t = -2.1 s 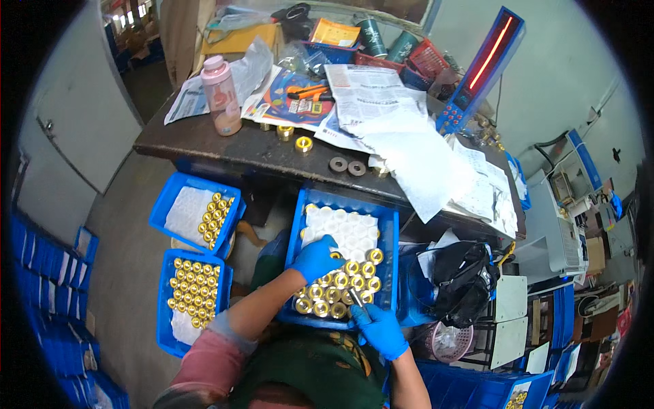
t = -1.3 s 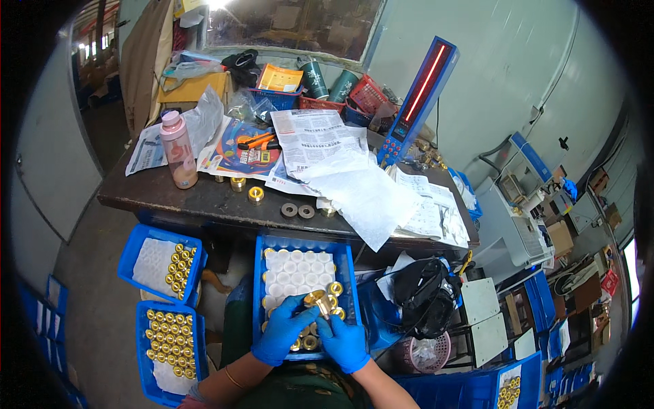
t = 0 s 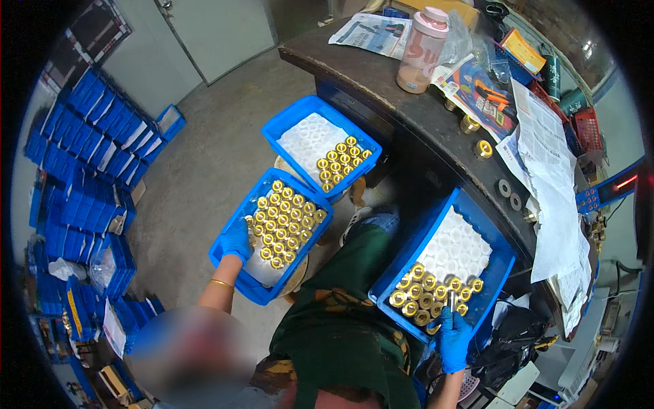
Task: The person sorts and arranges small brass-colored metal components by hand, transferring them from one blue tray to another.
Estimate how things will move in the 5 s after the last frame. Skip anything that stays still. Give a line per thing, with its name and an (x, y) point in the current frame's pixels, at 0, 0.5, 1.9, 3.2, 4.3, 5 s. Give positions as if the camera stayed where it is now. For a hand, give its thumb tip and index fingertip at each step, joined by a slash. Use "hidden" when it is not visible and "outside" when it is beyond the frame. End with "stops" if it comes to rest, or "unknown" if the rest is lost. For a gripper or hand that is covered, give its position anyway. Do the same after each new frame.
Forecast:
steel plug gauge probe: (451, 303) (457, 309) (467, 309) (448, 299) (451, 324) (452, 311)
pair of brass bushings: (249, 222) (272, 199) hidden hidden hidden hidden
pair of brass bushings: hidden hidden (476, 295) (245, 234) hidden hidden
left hand: (252, 234)/(248, 221) (289, 222)/(286, 204) (470, 307)/(473, 294) (252, 229)/(247, 228) (462, 297)/(457, 286) (469, 310)/(474, 297)
right hand: (444, 311)/(437, 320) (451, 316)/(442, 326) (453, 317)/(456, 318) (444, 307)/(435, 322) (444, 334)/(435, 338) (443, 316)/(445, 321)

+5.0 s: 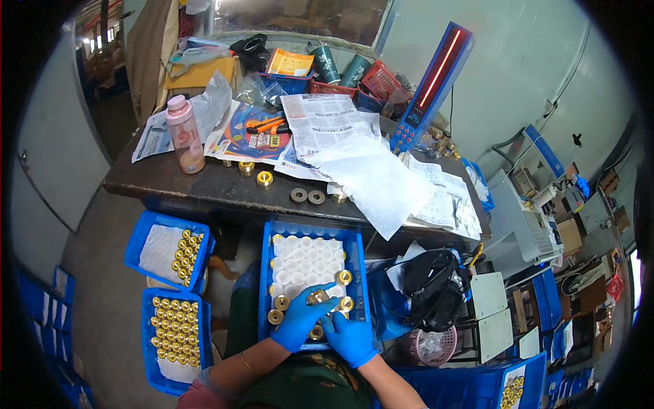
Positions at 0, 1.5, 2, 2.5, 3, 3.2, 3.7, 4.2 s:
steel plug gauge probe: (329, 312) (311, 306) (326, 305) (328, 311) (319, 316) (320, 317) (316, 314) (319, 305)
pair of brass bushings: (318, 299) (190, 360) hidden hidden hidden hidden hidden hidden
left hand: (332, 304)/(334, 291) (205, 373)/(181, 351) (195, 360)/(195, 357) (276, 302)/(284, 293) (294, 280)/(300, 264) (287, 294)/(292, 285) (306, 293)/(311, 268) (319, 302)/(323, 282)
right hand: (324, 322)/(332, 323) (311, 317)/(317, 328) (324, 315)/(328, 326) (327, 321)/(331, 333) (318, 327)/(323, 335) (319, 329)/(323, 336) (318, 325)/(319, 330) (314, 318)/(325, 316)

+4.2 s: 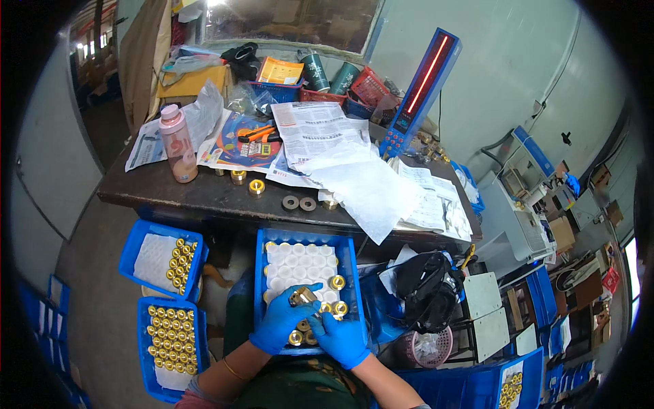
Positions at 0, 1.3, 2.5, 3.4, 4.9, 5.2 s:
steel plug gauge probe: (314, 310) (308, 322) (327, 304) (336, 300) (316, 321) (313, 328)
pair of brass bushings: (302, 298) (295, 312) (167, 355) (173, 364) hidden hidden
pair of brass bushings: hidden hidden hidden hidden (310, 304) (305, 319)
left hand: (314, 307)/(316, 287) (311, 316)/(313, 291) (177, 360)/(164, 346) (205, 379)/(175, 360) (307, 312)/(317, 293) (315, 327)/(316, 303)
right hand: (310, 323)/(320, 321) (305, 332)/(303, 334) (328, 314)/(331, 328) (337, 307)/(336, 322) (319, 330)/(314, 348) (312, 336)/(315, 340)

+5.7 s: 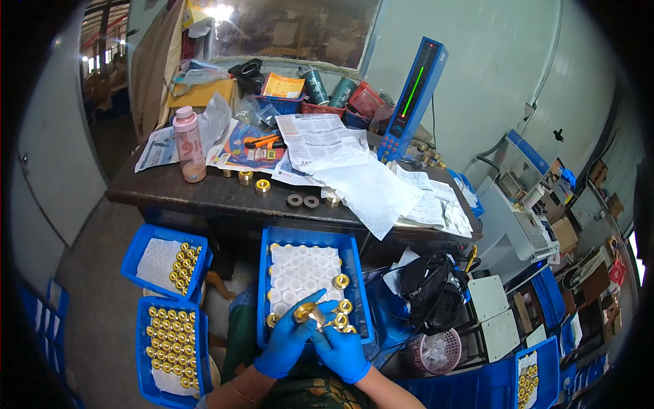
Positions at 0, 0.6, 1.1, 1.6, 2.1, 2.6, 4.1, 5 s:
steel plug gauge probe: (319, 324) (304, 331) (355, 301) (350, 307) (339, 308) (325, 311) (328, 310) (342, 305)
pair of brass bushings: (309, 314) (247, 308) (156, 360) hidden hidden hidden hidden hidden
pair of brass bushings: hidden hidden hidden hidden (315, 306) (318, 296) (210, 301) (165, 369)
left hand: (316, 319)/(314, 296) (261, 318)/(253, 301) (159, 361)/(153, 356) (192, 334)/(185, 318) (318, 313)/(310, 305) (321, 303)/(328, 285) (223, 311)/(212, 294) (162, 364)/(170, 365)
right hand: (312, 336)/(317, 336) (309, 339)/(315, 339) (356, 307)/(353, 322) (345, 318)/(345, 326) (336, 319)/(336, 327) (323, 319)/(316, 338) (327, 324)/(331, 324) (342, 315)/(340, 326)

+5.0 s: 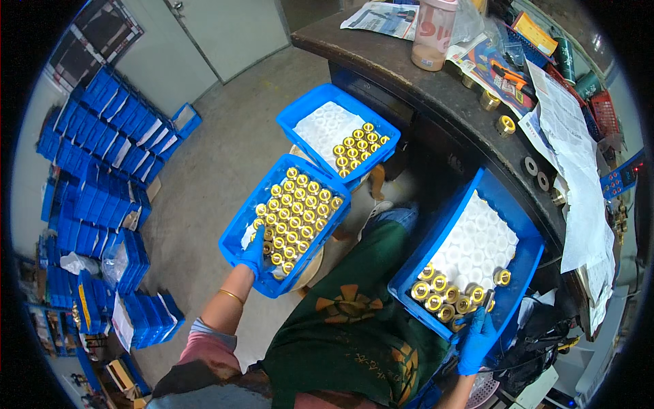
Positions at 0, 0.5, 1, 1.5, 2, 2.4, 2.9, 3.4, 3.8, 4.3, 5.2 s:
steel plug gauge probe: (486, 302) (498, 311) (493, 308) (482, 299) (478, 303) (468, 304) (488, 300) (496, 303) (494, 305) (484, 305) (476, 303)
pair of brass bushings: hidden hidden (483, 295) (520, 303) (508, 307) (500, 312) (383, 214) (241, 231) (246, 230) (287, 220) hidden
left hand: (263, 226)/(270, 229) (329, 229)/(318, 197) (468, 287)/(468, 284) (492, 292)/(502, 274) (478, 301)/(484, 281) (475, 312)/(491, 276) (386, 226)/(383, 207) (247, 225)/(242, 227) (247, 226)/(246, 225) (433, 244)/(443, 223) (491, 301)/(498, 281)
right hand: (478, 310)/(467, 318) (489, 316)/(475, 320) (481, 312)/(468, 314) (468, 308)/(451, 312) (459, 308)/(462, 313) (454, 311)/(456, 312) (478, 312)/(472, 317) (490, 310)/(476, 319) (489, 311)/(476, 321) (470, 311)/(463, 318) (465, 309)/(455, 312)

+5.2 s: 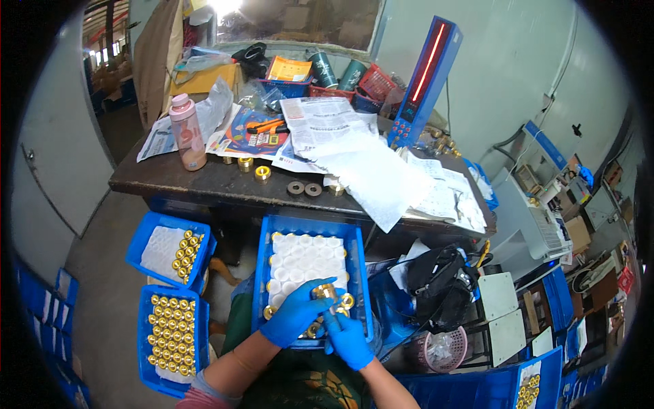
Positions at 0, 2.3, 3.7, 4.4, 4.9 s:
steel plug gauge probe: (331, 308) (343, 310) (313, 320) stops
pair of brass bushings: (324, 293) (150, 355) hidden hidden hidden
left hand: (329, 299)/(333, 282) (186, 337)/(185, 324) (312, 319)/(316, 299) (315, 323)/(317, 302) (304, 329)/(297, 292)
right hand: (324, 318)/(322, 325) (337, 323)/(338, 329) (305, 334)/(311, 334) (309, 336)/(307, 340) (300, 336)/(298, 338)

